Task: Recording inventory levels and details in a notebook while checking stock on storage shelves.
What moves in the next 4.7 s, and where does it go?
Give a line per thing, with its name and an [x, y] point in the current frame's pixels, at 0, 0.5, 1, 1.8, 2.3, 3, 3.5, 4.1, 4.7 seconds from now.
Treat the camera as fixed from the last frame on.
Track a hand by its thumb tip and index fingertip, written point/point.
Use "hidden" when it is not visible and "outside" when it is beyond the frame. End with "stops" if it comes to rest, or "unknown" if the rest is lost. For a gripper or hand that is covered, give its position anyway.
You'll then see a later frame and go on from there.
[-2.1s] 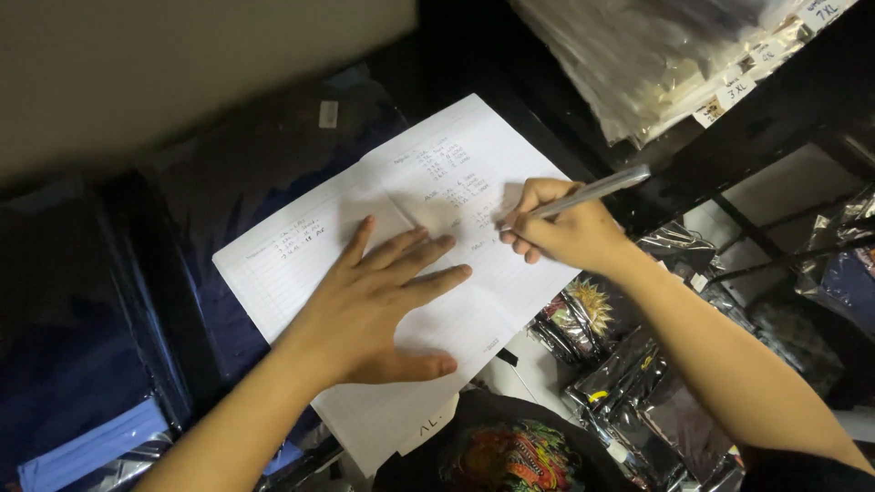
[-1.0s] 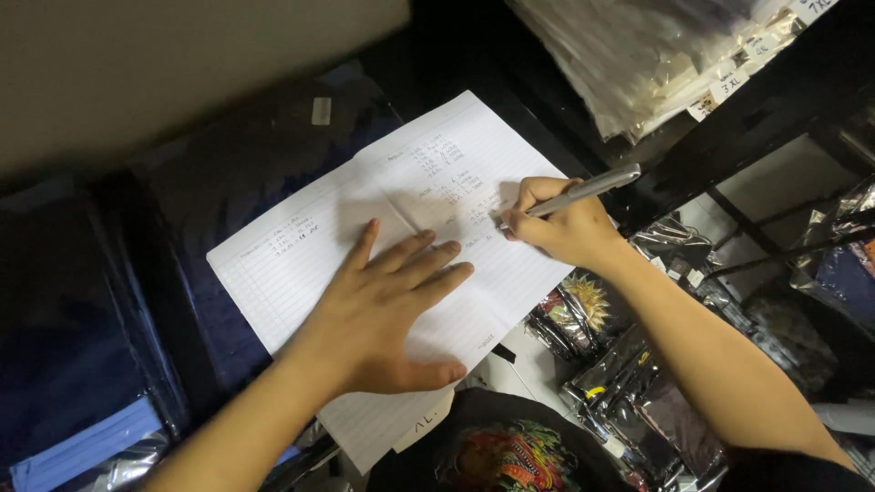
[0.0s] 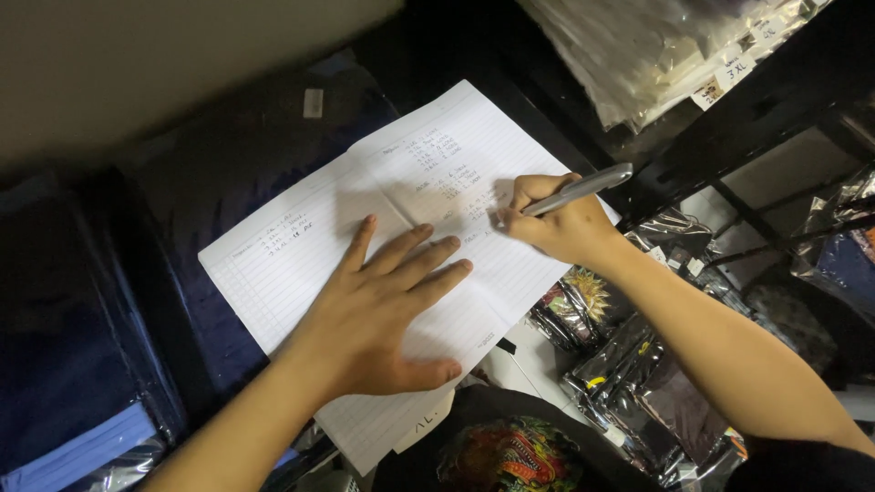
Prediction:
silver pen: [566, 195] [582, 187] [589, 167] [572, 189] [570, 201] [584, 196] stops
left hand: [459, 369]/[467, 261] [459, 369]/[467, 261] [466, 358]/[474, 252] [467, 320]/[493, 242] stops
right hand: [495, 217]/[523, 229] [509, 206]/[532, 220] [530, 194]/[542, 207] [507, 215]/[528, 224] [501, 220]/[522, 226] [503, 211]/[543, 221] [503, 212]/[527, 224] stops

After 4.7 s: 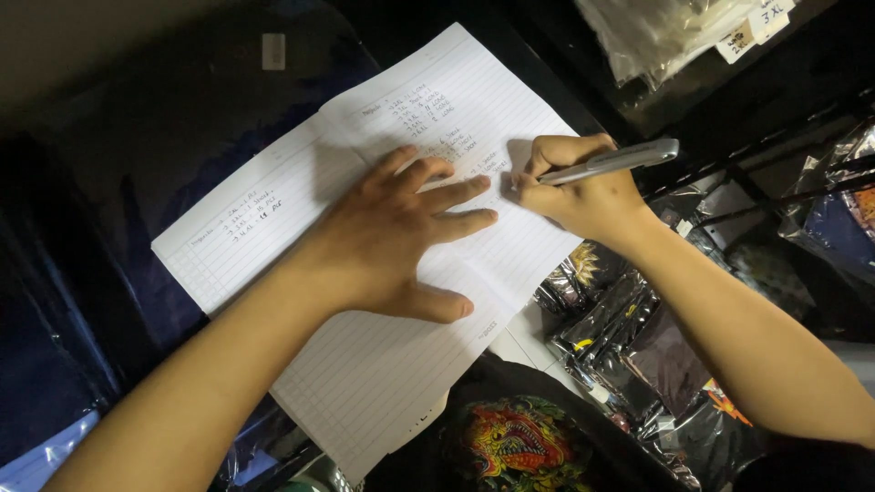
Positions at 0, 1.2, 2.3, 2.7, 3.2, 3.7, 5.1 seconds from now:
silver pen: [595, 167] [597, 160] [597, 163] [605, 159] [605, 160] [602, 156] [628, 157]
left hand: [468, 314]/[495, 218] [469, 315]/[495, 218] [468, 315]/[495, 221] [469, 313]/[495, 220] [473, 314]/[495, 219] [469, 313]/[496, 218] [452, 315]/[485, 243]
right hand: [512, 183]/[533, 196] [513, 180]/[540, 194] [508, 178]/[543, 193] [516, 172]/[560, 189] [513, 175]/[547, 190] [512, 172]/[551, 187] [545, 164]/[567, 181]

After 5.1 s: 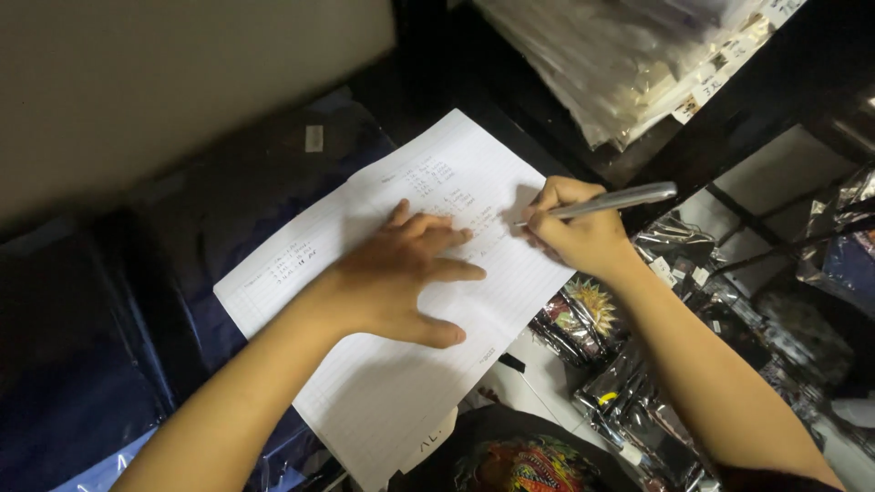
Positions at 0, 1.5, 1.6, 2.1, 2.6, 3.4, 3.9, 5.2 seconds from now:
silver pen: [595, 206] [592, 196] [592, 197] [589, 198] [593, 202] [591, 197] [563, 208] [551, 218]
open lined notebook: [402, 287] [404, 238] [404, 238] [405, 239] [408, 237] [408, 259] [407, 259] [399, 254]
left hand: [456, 342]/[483, 281] [432, 329]/[460, 263] [435, 320]/[460, 262] [430, 330]/[447, 283] [432, 343]/[441, 291] [463, 340]/[474, 265] [487, 357]/[483, 263] [477, 347]/[477, 262]
right hand: [529, 214]/[547, 228] [530, 205]/[551, 216] [531, 208]/[551, 215] [528, 206]/[549, 216] [529, 210]/[548, 219] [527, 215]/[547, 222] [511, 231]/[521, 235] [487, 237]/[506, 246]

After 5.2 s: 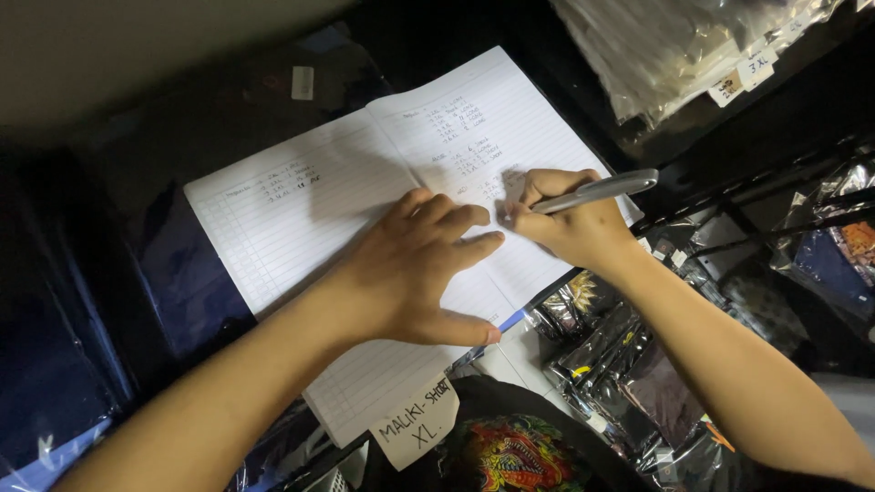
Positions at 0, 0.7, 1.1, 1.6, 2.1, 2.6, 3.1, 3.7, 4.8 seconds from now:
silver pen: [581, 197] [588, 195] [617, 185] [594, 187] [616, 174] [643, 169] [634, 167] [645, 161] [645, 206]
open lined notebook: [405, 227] [405, 226] [407, 227] [406, 224] [410, 227] [414, 215] [414, 200] [420, 202] [415, 226]
left hand: [493, 339]/[492, 241] [489, 336]/[493, 239] [490, 336]/[495, 240] [490, 336]/[497, 237] [490, 338]/[497, 239] [476, 349]/[499, 246] [462, 323]/[478, 250] [452, 319]/[476, 257] [472, 290]/[478, 250]
right hand: [504, 213]/[526, 225] [509, 213]/[532, 225] [544, 197]/[569, 214] [519, 205]/[545, 218] [525, 195]/[545, 208] [567, 172]/[587, 188] [560, 175]/[581, 190] [571, 161]/[590, 175] [568, 187]/[570, 192]

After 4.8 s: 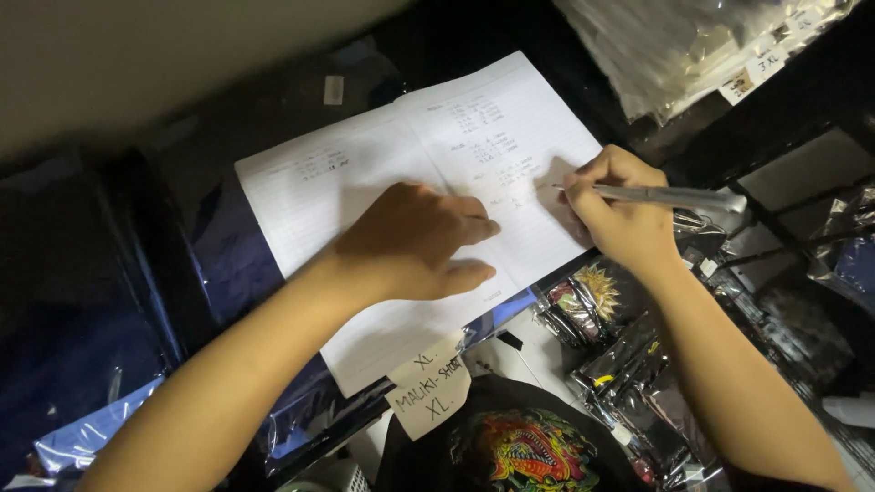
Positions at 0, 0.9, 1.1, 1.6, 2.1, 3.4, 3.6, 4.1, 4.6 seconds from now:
silver pen: [648, 195] [612, 183] [609, 184] [616, 182] [634, 183] [619, 181] [620, 181] [630, 181] [622, 183]
left hand: [481, 272]/[488, 237] [505, 310]/[521, 227] [503, 311]/[519, 228] stops
right hand: [574, 179]/[576, 184] [538, 190]/[569, 206] [543, 193]/[569, 206] [542, 189]/[567, 206] [565, 186]/[581, 201] [550, 185]/[579, 203] [551, 181]/[581, 202] [563, 183]/[585, 200] [552, 182]/[577, 203]

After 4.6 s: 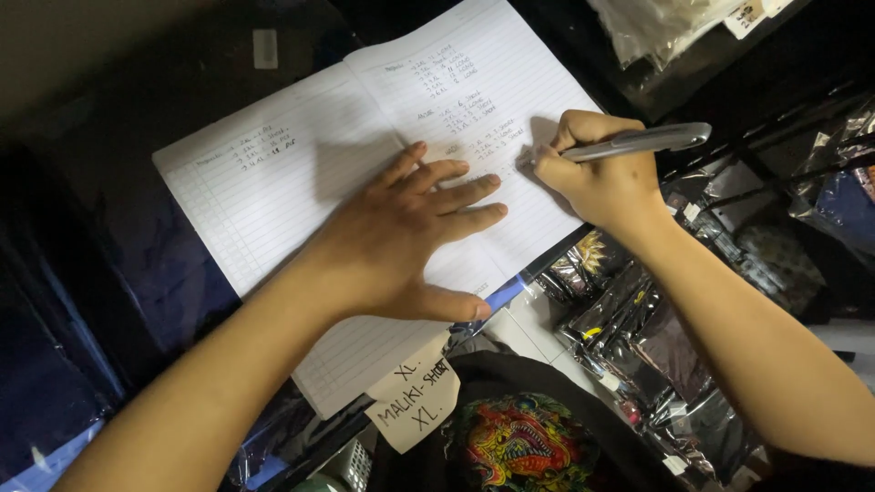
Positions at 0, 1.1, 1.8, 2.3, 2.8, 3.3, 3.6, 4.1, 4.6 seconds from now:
silver pen: [619, 146] [625, 139] [624, 138] [633, 133] [623, 139] [682, 174] [700, 180] [681, 180] [677, 169]
open lined notebook: [392, 184] [394, 187] [393, 187] [395, 186] [393, 187] [397, 186] [404, 188] [411, 197] [416, 198]
left hand: [491, 317]/[506, 210] [487, 318]/[506, 211] [488, 317]/[506, 211] [488, 317]/[506, 211] [489, 318]/[505, 210] [491, 318]/[507, 211] [488, 314]/[509, 210] [493, 316]/[512, 207] [488, 311]/[487, 201]
right hand: [538, 149]/[568, 173] [550, 147]/[582, 166] [549, 147]/[575, 166] [558, 145]/[578, 163] [543, 150]/[573, 167] [600, 132]/[615, 167] [649, 131]/[614, 147] [631, 139]/[580, 133] [622, 91]/[571, 96]

